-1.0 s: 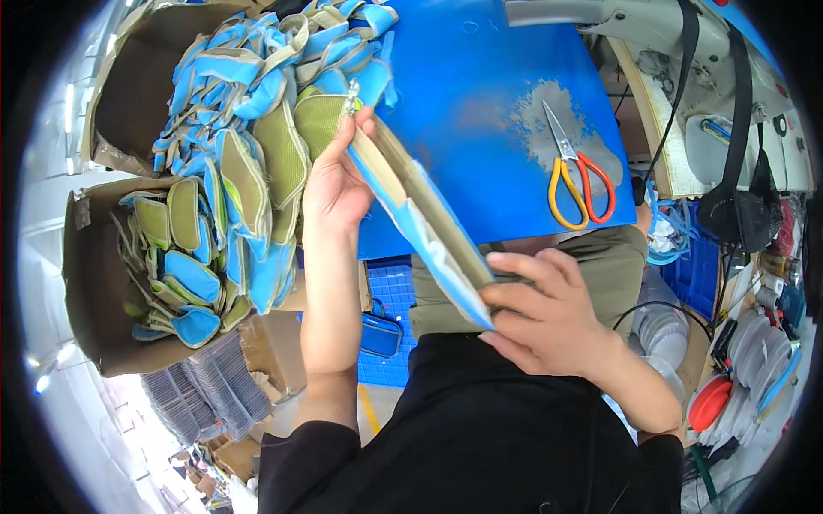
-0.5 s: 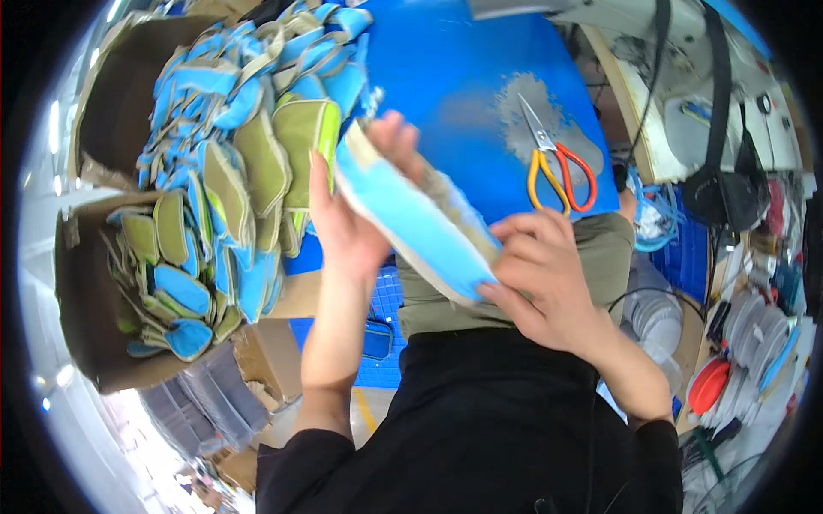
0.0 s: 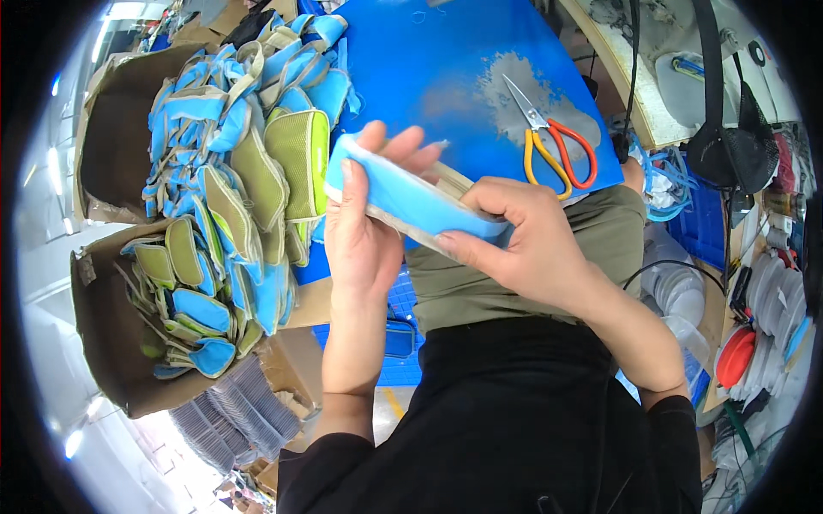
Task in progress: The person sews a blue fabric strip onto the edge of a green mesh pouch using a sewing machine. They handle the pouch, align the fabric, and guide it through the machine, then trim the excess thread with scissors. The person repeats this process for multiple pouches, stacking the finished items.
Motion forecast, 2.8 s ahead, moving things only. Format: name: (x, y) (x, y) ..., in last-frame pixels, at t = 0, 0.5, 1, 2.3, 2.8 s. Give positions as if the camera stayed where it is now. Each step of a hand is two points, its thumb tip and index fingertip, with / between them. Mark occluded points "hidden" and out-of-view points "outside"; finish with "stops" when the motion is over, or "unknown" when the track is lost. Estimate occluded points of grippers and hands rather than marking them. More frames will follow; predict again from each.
blue fabric strip loop with zipper: (414, 199) (423, 191) (413, 193) (389, 211) (404, 254)
blue fabric strip with beige trim: hidden hidden hidden (194, 155) (210, 149)
left hand: (343, 165)/(377, 124) (419, 186)/(348, 129) (426, 194)/(323, 135) (257, 219)/(253, 208) (178, 196)/(171, 188)
right hand: (448, 242)/(463, 228) (467, 221)/(479, 184) (469, 204)/(495, 205) (465, 224)/(454, 219) (477, 291)/(444, 291)

